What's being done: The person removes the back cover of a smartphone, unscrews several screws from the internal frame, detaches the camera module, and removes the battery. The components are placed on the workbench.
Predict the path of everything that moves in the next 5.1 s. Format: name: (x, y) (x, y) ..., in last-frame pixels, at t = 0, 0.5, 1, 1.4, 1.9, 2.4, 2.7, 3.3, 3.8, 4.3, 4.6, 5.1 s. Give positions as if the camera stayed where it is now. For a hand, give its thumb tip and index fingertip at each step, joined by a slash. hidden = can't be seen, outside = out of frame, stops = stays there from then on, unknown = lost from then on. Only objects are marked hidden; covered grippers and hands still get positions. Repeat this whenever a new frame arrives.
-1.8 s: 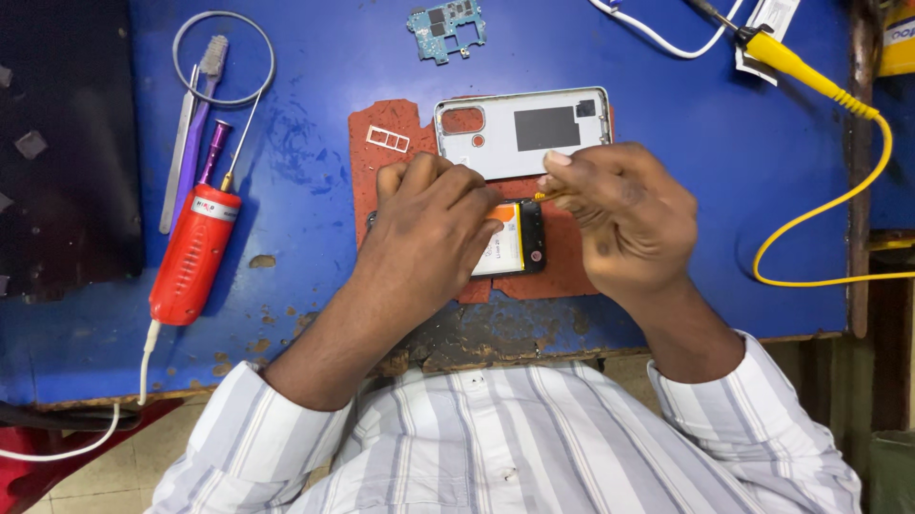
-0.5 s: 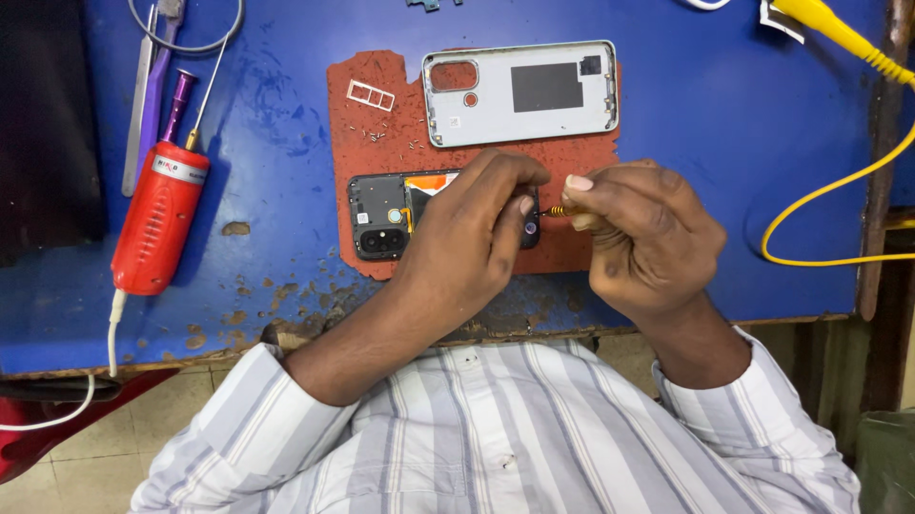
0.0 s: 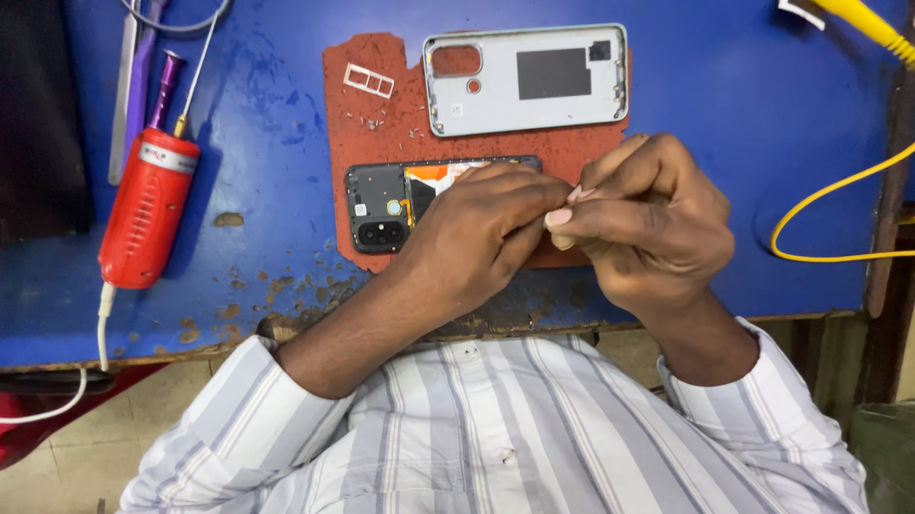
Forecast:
black smartphone body: (433, 204) (433, 204) (433, 204) (433, 204) (433, 204) (451, 206) (448, 205) (451, 204) (451, 204) (450, 202) (493, 201) (494, 200)
gold precision screwdriver: (568, 206) (560, 207) (560, 206) (559, 205) (559, 206) (559, 207) (559, 207) (662, 213) (690, 191) (733, 178) (720, 179) (584, 240)
black camera module cover: (377, 208) (377, 208) (377, 208) (377, 208) (377, 208) (377, 208) (377, 208) (377, 208) (377, 208) (382, 208) (428, 214) (430, 214)
left hand: (548, 222)/(566, 194) (556, 223)/(560, 195) (506, 197)/(535, 158) (488, 188)/(520, 146) (487, 188)/(514, 151) (471, 176)/(486, 154) (470, 199)/(482, 173) (478, 181)/(482, 170) (364, 128)/(371, 107) (397, 259)/(356, 144) (443, 267)/(400, 151) (441, 272)/(413, 197)
right hand: (539, 221)/(557, 217) (564, 195)/(563, 218) (559, 215)/(563, 217) (572, 207)/(568, 201) (578, 197)/(558, 195) (570, 208)/(553, 196) (562, 205)/(564, 186) (641, 204)/(673, 188) (689, 181)/(732, 170) (733, 170)/(778, 145) (723, 169)/(770, 131) (568, 241)/(537, 205)

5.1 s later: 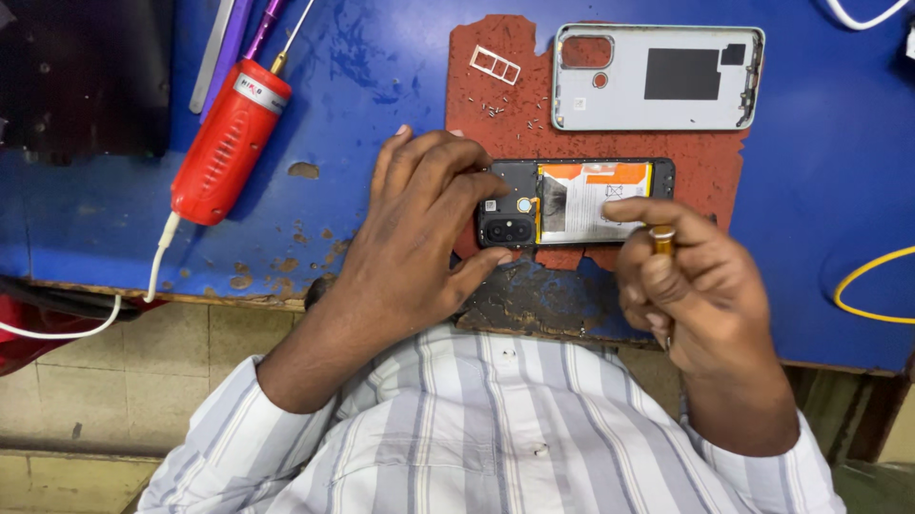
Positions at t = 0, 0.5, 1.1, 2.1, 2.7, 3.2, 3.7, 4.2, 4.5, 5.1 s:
gold precision screwdriver: (663, 260) (609, 257) (607, 252) (607, 303) (611, 294) (602, 314) (608, 303) (609, 292) (615, 283) (612, 281)
left hand: (505, 265)/(498, 185) (510, 256)/(502, 183) (509, 257)/(502, 183) (497, 260)/(494, 202) (502, 260)/(499, 201) (502, 261)/(505, 168) stops
right hand: (649, 258)/(616, 215) (584, 268)/(546, 206) (579, 261)/(549, 201) (578, 314)/(541, 241) (588, 300)/(541, 242) (570, 325)/(540, 243) (582, 314)/(543, 240) (587, 302)/(541, 232) (596, 291)/(541, 234) (593, 289)/(538, 233)

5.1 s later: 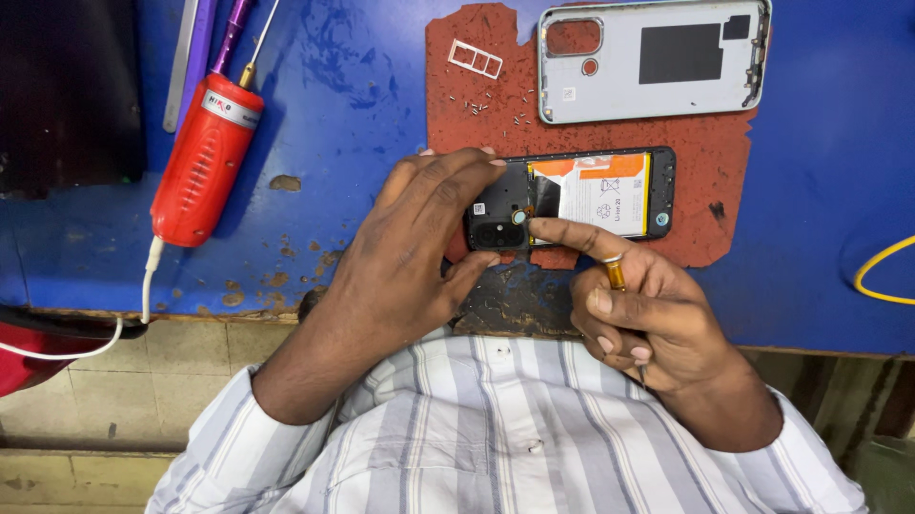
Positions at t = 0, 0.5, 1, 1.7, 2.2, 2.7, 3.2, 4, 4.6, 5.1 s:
black smartphone body: (569, 198) (573, 199) (574, 201) (568, 199) (568, 201) (565, 201) (565, 201) (573, 199) (568, 200) (544, 216)
gold precision screwdriver: (618, 283) (662, 270) (640, 294) (597, 264) (601, 257) (583, 255) (745, 177) (745, 176) (767, 178) (767, 178)
black camera module cover: (497, 204) (501, 205) (496, 202) (483, 195) (394, 145) (393, 140) (384, 128) stops
left hand: (499, 268)/(497, 165) (502, 263)/(500, 159) (489, 261)/(491, 155) (485, 254)/(484, 147) (419, 197)/(375, 108) (417, 188)/(366, 101) (486, 232)/(480, 187) (515, 216)/(513, 198) (512, 246)/(511, 225) (533, 269)/(534, 172)
right hand: (596, 294)/(539, 233) (624, 272)/(590, 217) (577, 279)/(569, 254) (555, 229)/(562, 215) (564, 223)/(572, 210) (562, 217)/(577, 211) (726, 171)/(742, 145) (730, 182)/(737, 141) (585, 263)/(588, 147) (563, 274)/(611, 154)

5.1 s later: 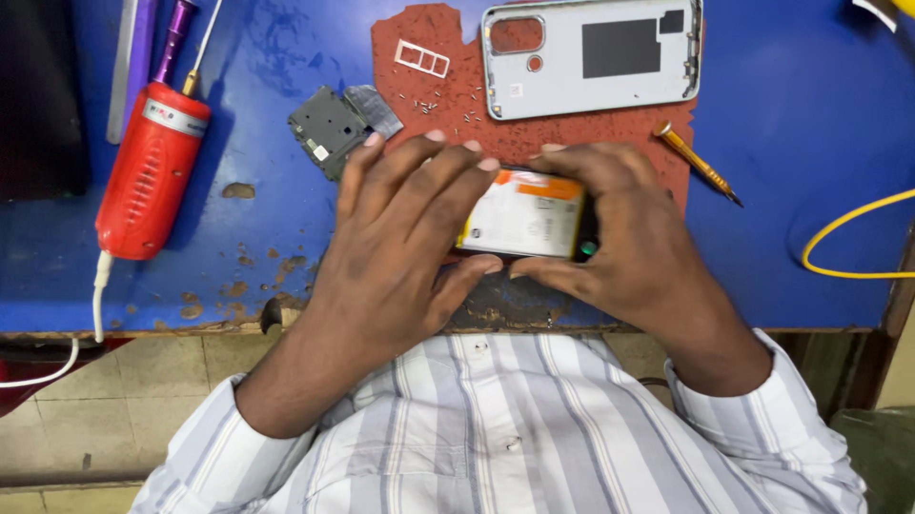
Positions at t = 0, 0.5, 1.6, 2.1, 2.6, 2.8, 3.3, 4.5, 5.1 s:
black smartphone body: (497, 210) (495, 212) (497, 210) (502, 211) (502, 213) (496, 211) (489, 219) (503, 215) (503, 229)
black speaker cover strip: (588, 233) (582, 221) (584, 234) (585, 234) (592, 3) outside outside stops
left hand: (493, 264)/(482, 166) (520, 273)/(546, 167) (522, 271)/(527, 148) (523, 272)/(526, 149) (477, 271)/(473, 148) (434, 263)/(417, 144) (443, 273)/(411, 161) (438, 198)/(527, 189) (450, 223)/(527, 201)
right hand: (525, 268)/(559, 145) (626, 211)/(618, 194) (598, 247)/(563, 200) (619, 221)/(596, 202) (681, 62)/(683, 45) (584, 10)/outside (515, 102)/(486, 42) (554, 194)/(542, 178) (544, 197)/(543, 189)

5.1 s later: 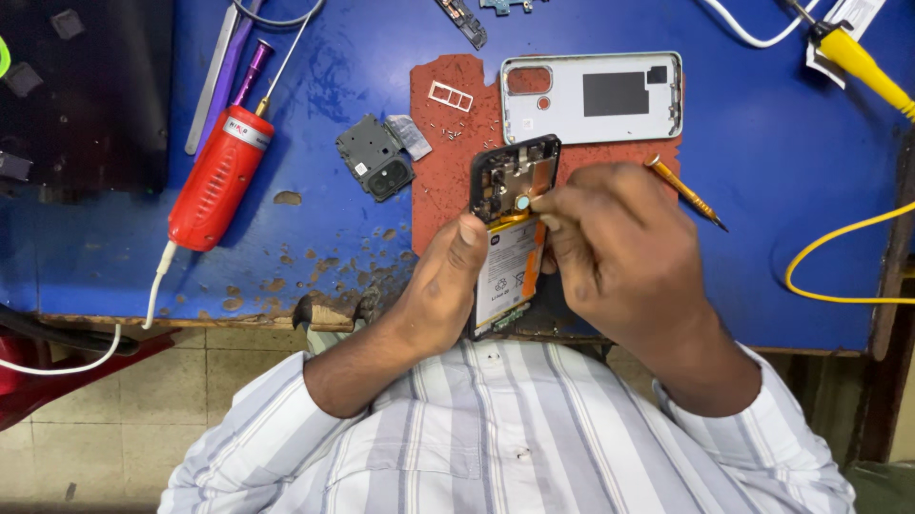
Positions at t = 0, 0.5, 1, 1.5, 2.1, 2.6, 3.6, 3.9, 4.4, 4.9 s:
black smartphone body: (512, 236) (486, 222) (461, 208) (450, 201) (458, 215) (466, 216) (457, 201) (467, 205) (468, 207) (468, 225)
white phone battery with orange tab: (508, 270) (508, 270) (508, 270) (469, 232) (469, 246) (478, 250) (470, 234) (478, 236) (480, 238) (478, 257)
left hand: (468, 225)/(533, 219) (422, 199)/(527, 203) (425, 238)/(474, 190) (382, 208)/(491, 192) (381, 190)/(483, 190) (438, 246)/(438, 200) (386, 212)/(486, 177) (406, 212)/(486, 189) (407, 214)/(482, 194) (408, 220)/(484, 208)
right hand: (548, 208)/(547, 199) (579, 215)/(594, 191) (509, 228)/(543, 195) (495, 246)/(530, 234) (517, 259)/(542, 269) (502, 207)/(527, 191) (507, 245)/(540, 233) (499, 227)/(536, 227) (505, 229)/(537, 225) (510, 258)/(549, 262)

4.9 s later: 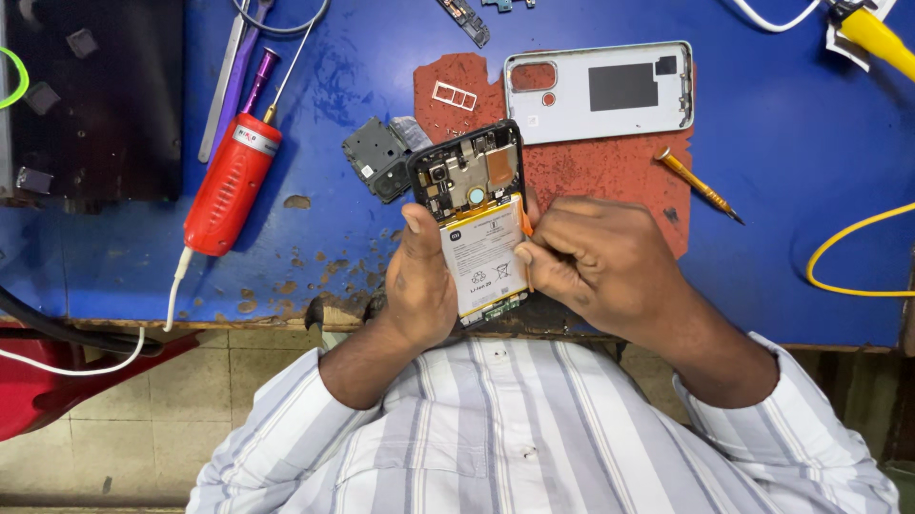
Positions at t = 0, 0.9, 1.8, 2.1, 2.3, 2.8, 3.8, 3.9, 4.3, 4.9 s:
black smartphone body: (476, 224) (476, 215) (450, 199) (453, 182) (460, 182) (434, 195) (461, 209) (460, 211) (450, 204) (455, 199)
white phone battery with orange tab: (485, 256) (486, 248) (441, 302) (482, 249) (487, 242) (607, 198) (603, 207) stops
clear adhesive film: hidden hidden (479, 186) (479, 186) (479, 186) (479, 186) (472, 241) (471, 243) (458, 256) (448, 241)
left hand: (415, 220)/(492, 206) (422, 215)/(491, 183) (363, 208)/(490, 171) (395, 209)/(493, 181) (423, 215)/(473, 177) (353, 183)/(473, 157) (410, 225)/(468, 189) (405, 228)/(481, 197) (377, 200)/(482, 184) (387, 215)/(489, 174)
right hand: (518, 256)/(558, 259) (511, 259)/(546, 260) (464, 348)/(502, 342) (487, 279)/(503, 197) (466, 255)/(497, 198) (584, 190)/(611, 129) (497, 227)/(527, 234) (496, 229)/(527, 240) (479, 262)/(502, 267) (444, 287)/(465, 280)

